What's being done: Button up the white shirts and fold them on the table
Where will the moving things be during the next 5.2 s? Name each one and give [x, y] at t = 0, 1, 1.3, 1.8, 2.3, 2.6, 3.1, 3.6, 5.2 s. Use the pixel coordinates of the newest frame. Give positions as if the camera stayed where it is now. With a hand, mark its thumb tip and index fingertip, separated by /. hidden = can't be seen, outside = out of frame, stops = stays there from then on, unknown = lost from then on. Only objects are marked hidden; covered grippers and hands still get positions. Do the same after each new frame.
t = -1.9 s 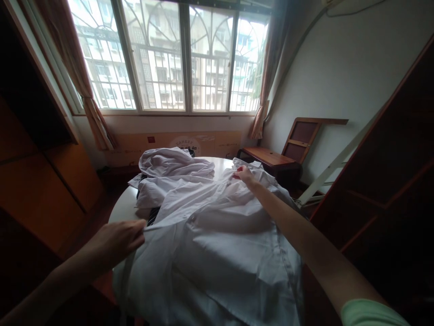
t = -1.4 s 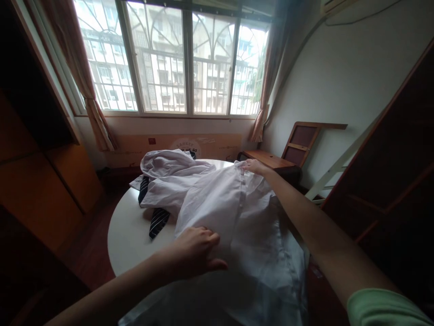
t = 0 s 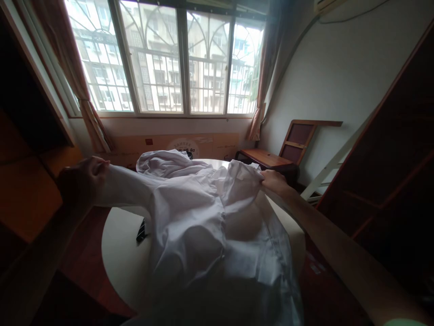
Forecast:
white button-up shirt: [214, 231] [211, 245] [210, 244] [210, 241] [211, 238] [210, 237] stops
left hand: [108, 165]/[102, 165] [197, 204]/[198, 200] [197, 203]/[198, 200] [199, 197]/[198, 199] [208, 196]/[205, 193] [200, 187]/[201, 186] [213, 194]/[207, 190] [203, 194]/[203, 193] [202, 192]/[202, 190]
right hand: [260, 181]/[256, 178] outside/[225, 317] outside [248, 271]/[245, 262] [221, 193]/[224, 194] [222, 190]/[223, 193] [220, 188]/[224, 182] [223, 192]/[225, 186] unknown

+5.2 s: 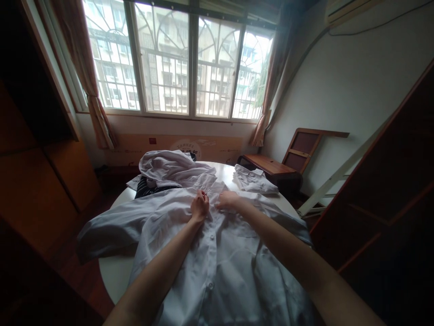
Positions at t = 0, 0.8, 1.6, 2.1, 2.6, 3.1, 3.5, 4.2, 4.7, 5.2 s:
left hand: [204, 196]/[204, 194] [205, 196]/[205, 194] [212, 200]/[213, 200] [212, 197]/[211, 197] [210, 194]/[208, 196] [209, 196]/[208, 197] [210, 196]/[209, 197] [213, 198]/[212, 200] stops

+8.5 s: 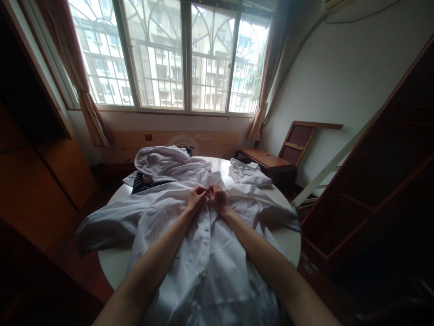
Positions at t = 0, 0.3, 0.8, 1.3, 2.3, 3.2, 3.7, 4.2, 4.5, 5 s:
left hand: [208, 192]/[207, 193] [208, 191]/[206, 192] [208, 193]/[206, 192] [199, 188]/[199, 186] [201, 195]/[204, 195] [203, 195]/[204, 197] [203, 194]/[204, 197] [202, 199]/[208, 197] [205, 207]/[211, 200] [205, 200]/[210, 196]
right hand: [210, 190]/[209, 191] [209, 191]/[207, 191] [209, 191]/[208, 192] [216, 186]/[212, 189] [207, 196]/[209, 200] [207, 202]/[212, 211] [207, 212]/[221, 215] [204, 205]/[212, 204] [205, 210]/[207, 205] [207, 200]/[208, 196]

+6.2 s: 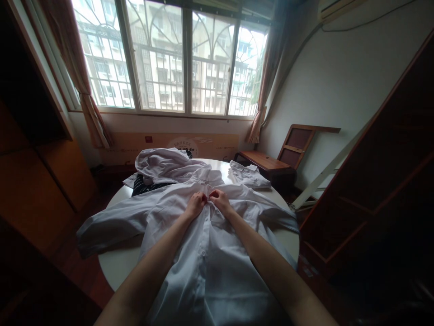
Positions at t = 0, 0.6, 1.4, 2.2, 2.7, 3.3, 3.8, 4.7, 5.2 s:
left hand: [205, 201]/[207, 202] [204, 198]/[206, 197] [203, 201]/[204, 200] [205, 199]/[201, 198] [205, 198]/[200, 197] [204, 198]/[200, 198] [204, 199]/[200, 198] [202, 202]/[206, 198] [203, 202]/[205, 203]

